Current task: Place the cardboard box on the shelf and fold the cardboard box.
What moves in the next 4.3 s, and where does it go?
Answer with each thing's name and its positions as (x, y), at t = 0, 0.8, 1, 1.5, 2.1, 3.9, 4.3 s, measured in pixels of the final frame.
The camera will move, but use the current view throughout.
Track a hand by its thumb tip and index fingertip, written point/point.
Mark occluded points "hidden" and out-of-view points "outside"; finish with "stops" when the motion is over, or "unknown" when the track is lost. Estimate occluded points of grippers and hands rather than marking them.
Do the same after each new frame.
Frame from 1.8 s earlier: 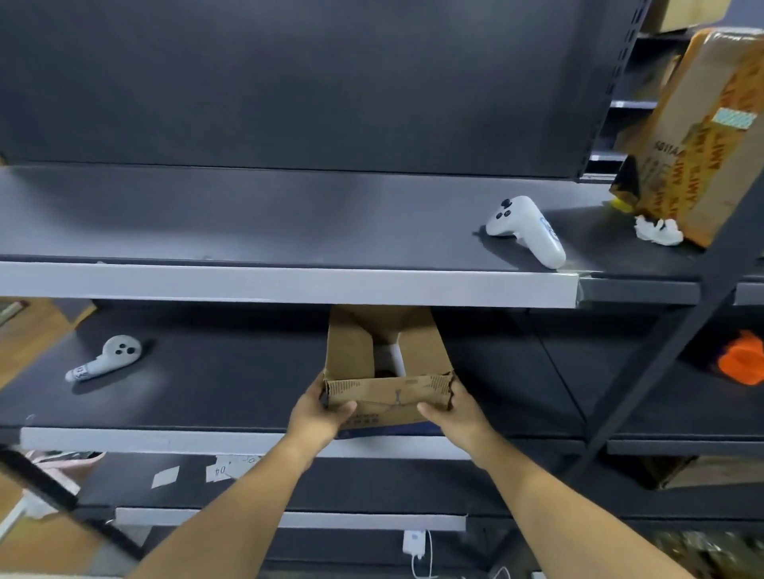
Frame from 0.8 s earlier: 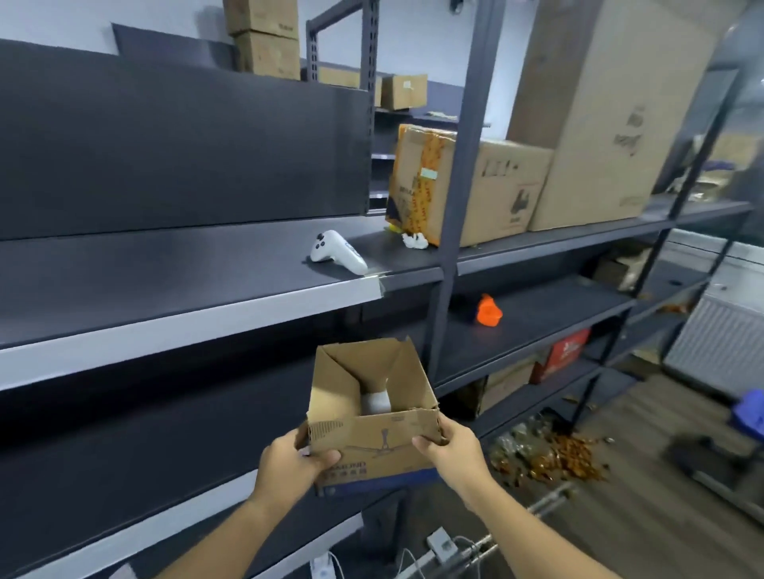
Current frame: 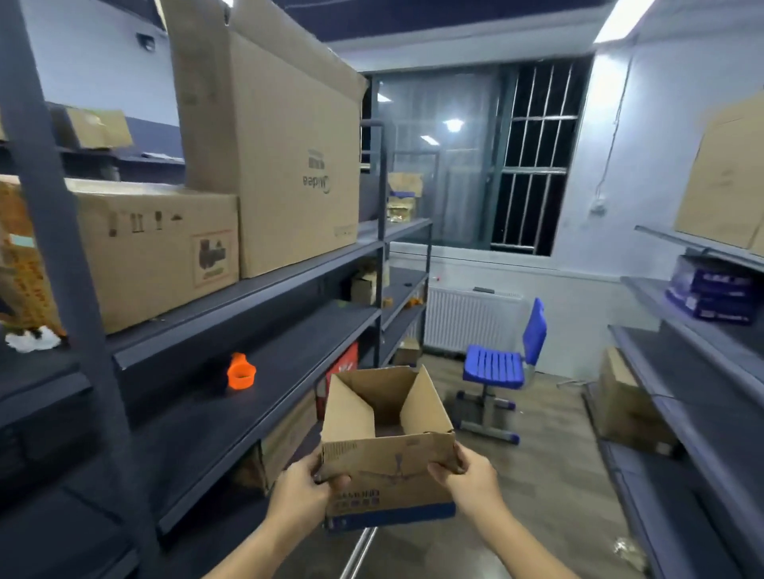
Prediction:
brown cardboard box with blue stripe and fan print: (386, 451) (461, 335) (455, 317) (461, 287) (462, 268) hidden (405, 275)
left hand: (347, 481)/(342, 453) (438, 346)/(436, 333) (435, 327)/(432, 317) (446, 293)/(441, 287) (450, 276)/(447, 273) unknown
right hand: (428, 466)/(433, 440) (483, 346)/(489, 336) (475, 327)/(479, 321) (477, 294)/(482, 291) (474, 272)/(477, 268) unknown

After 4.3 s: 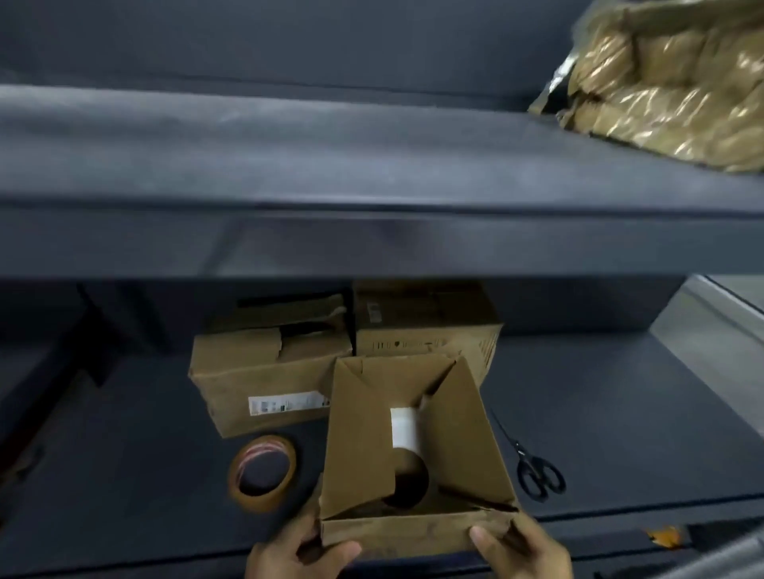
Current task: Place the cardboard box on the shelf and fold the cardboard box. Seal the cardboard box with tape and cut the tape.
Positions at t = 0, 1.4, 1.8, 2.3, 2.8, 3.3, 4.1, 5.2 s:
brown cardboard box with blue stripe and fan print: (415, 463) (416, 502) (425, 505) (414, 575) (443, 552) (445, 544) (440, 523) (459, 521)
roll of orange packing tape: (263, 473) (263, 473) (263, 473) (263, 473) (263, 473) (263, 473) (265, 472) outside
left hand: outside/(326, 508) (346, 545)/(348, 521) (369, 546)/(364, 524) (380, 572)/(363, 512) (385, 522)/(395, 507) (312, 485)/(323, 472) (262, 520)/(258, 491) outside
right hand: (477, 540)/(472, 513) (478, 533)/(486, 489) (494, 549)/(517, 496) outside/(455, 512) (488, 538)/(483, 484) (492, 530)/(492, 485) (489, 515)/(493, 468) outside

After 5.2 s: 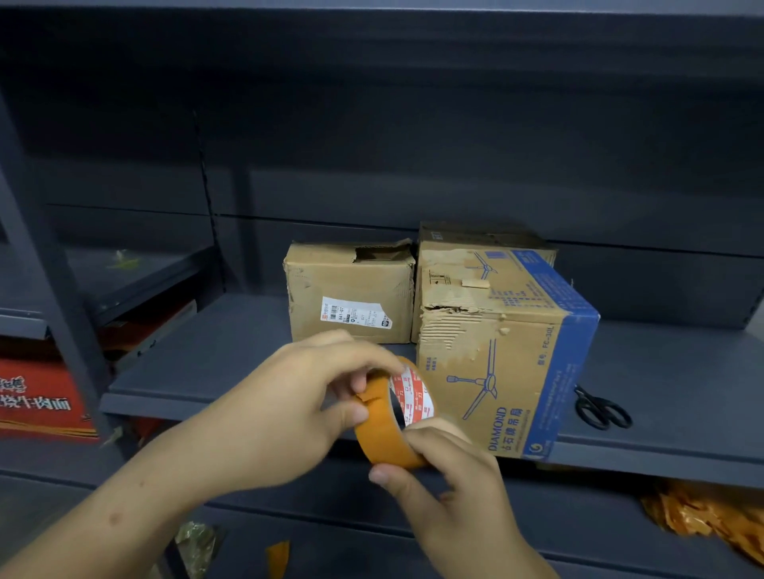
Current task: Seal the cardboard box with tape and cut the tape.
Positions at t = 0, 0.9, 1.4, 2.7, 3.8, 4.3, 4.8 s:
roll of orange packing tape: (394, 415) (459, 415) (473, 426) (462, 422) (452, 425) (463, 429) (476, 417)
left hand: (366, 412)/(408, 369) (423, 335)/(428, 347) (463, 271)/(468, 279) (438, 256)/(456, 264) (417, 262)/(425, 257) (451, 322)/(458, 290) (447, 320)/(452, 284)
right hand: (368, 465)/(381, 455) (436, 429)/(440, 424) (458, 412)/(440, 393) (447, 384)/(436, 386) (439, 391)/(431, 388) (444, 401)/(440, 382) (468, 383)/(453, 373)

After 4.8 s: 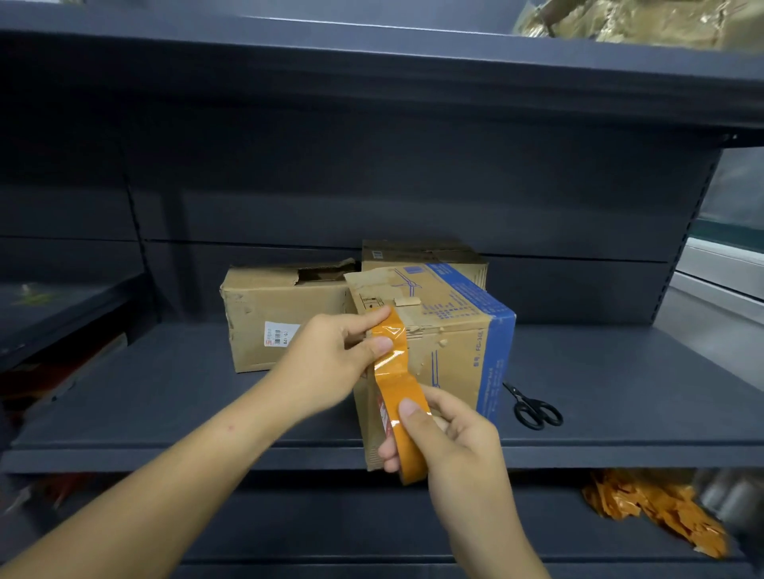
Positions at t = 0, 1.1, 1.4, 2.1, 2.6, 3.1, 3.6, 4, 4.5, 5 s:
roll of orange packing tape: (406, 436) (417, 459) (419, 457) (421, 487) (438, 498) (420, 483) (392, 469) (366, 464) (371, 470) (361, 463)
black-handled scissors: (531, 408) (531, 408) (531, 408) (531, 408) (531, 408) (529, 408) (525, 403) (592, 358) (497, 410) (468, 384)
left hand: (383, 339)/(388, 304) (393, 336)/(404, 303) (395, 332)/(404, 305) (411, 328)/(405, 287) (408, 411)/(402, 422) (398, 400)/(390, 391) (381, 396)/(381, 388) (370, 390)/(372, 383) (365, 387)/(370, 386) (355, 386)/(366, 384)
right hand: (402, 401)/(389, 392) (403, 433)/(416, 401) (404, 426)/(419, 407) (416, 438)/(421, 422) (413, 432)/(432, 438) (537, 413)/(554, 425) (530, 407)/(547, 415) (602, 381)/(601, 384) (513, 449)/(513, 427) (469, 413)/(477, 401)

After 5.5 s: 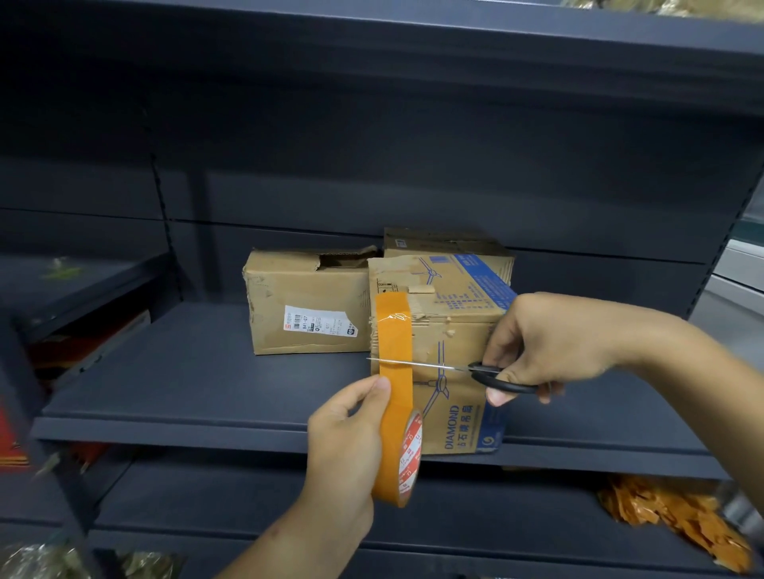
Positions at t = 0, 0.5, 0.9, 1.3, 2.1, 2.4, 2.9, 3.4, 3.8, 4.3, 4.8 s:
roll of orange packing tape: (399, 458) (402, 459) (365, 457) (301, 425) (301, 382) (286, 382) stops
black-handled scissors: (475, 371) (479, 370) (480, 373) (497, 394) (528, 408) (527, 412) (556, 411) stops
left hand: (377, 376)/(385, 371) (379, 371)/(385, 374) (335, 379)/(342, 404) (284, 369)/(282, 376) (350, 387)/(349, 383) (332, 357)/(336, 336) (394, 305)/(406, 287) (403, 329)/(405, 297) (411, 346)/(398, 285) (391, 345)/(395, 311) (404, 355)/(396, 323)
right hand: (479, 401)/(485, 389) (485, 402)/(489, 384) (488, 406)/(485, 386) (512, 432)/(505, 408) (530, 411)/(552, 417) (524, 395)/(541, 406) (440, 317)/(433, 296) (439, 319)/(428, 305) (415, 324)/(407, 301) (397, 324)/(390, 312) (401, 341)/(398, 325)

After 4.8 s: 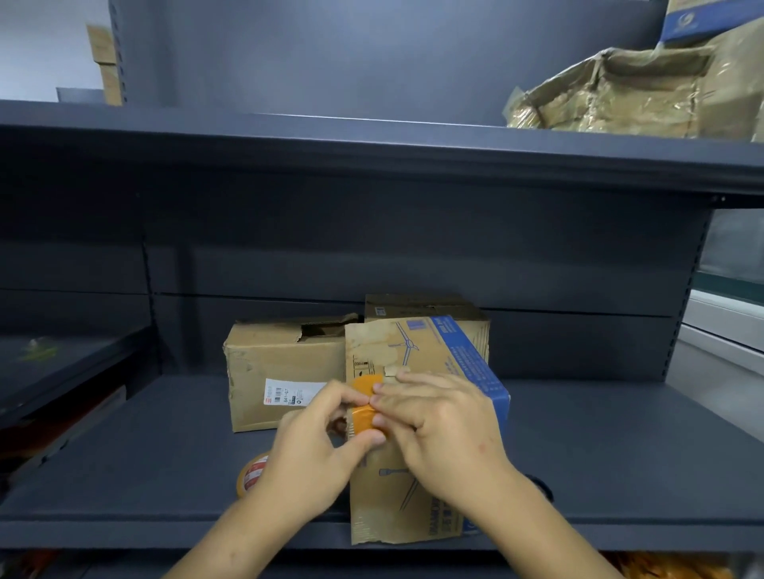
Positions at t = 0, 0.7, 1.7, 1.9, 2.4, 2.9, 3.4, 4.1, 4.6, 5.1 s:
brown cardboard box with blue stripe and fan print: (420, 424) (423, 428) (431, 406) (430, 398) (453, 443) (441, 424) (436, 430) stops
left hand: (381, 434)/(371, 402) (379, 446)/(379, 413) (391, 419)/(387, 373) (393, 442)/(352, 330) (420, 495)/(351, 380) (388, 384)/(384, 343) (383, 402)/(385, 362) (396, 410)/(399, 378) (398, 400)/(403, 385) (382, 409)/(375, 370)
right hand: (377, 420)/(374, 403) (442, 380)/(440, 379) (499, 384)/(491, 354) (503, 405)/(496, 371) (517, 379)/(526, 334) (499, 406)/(509, 368) (494, 403)/(487, 376) (489, 406)/(488, 378) (481, 397)/(480, 379) (424, 397)/(425, 381)

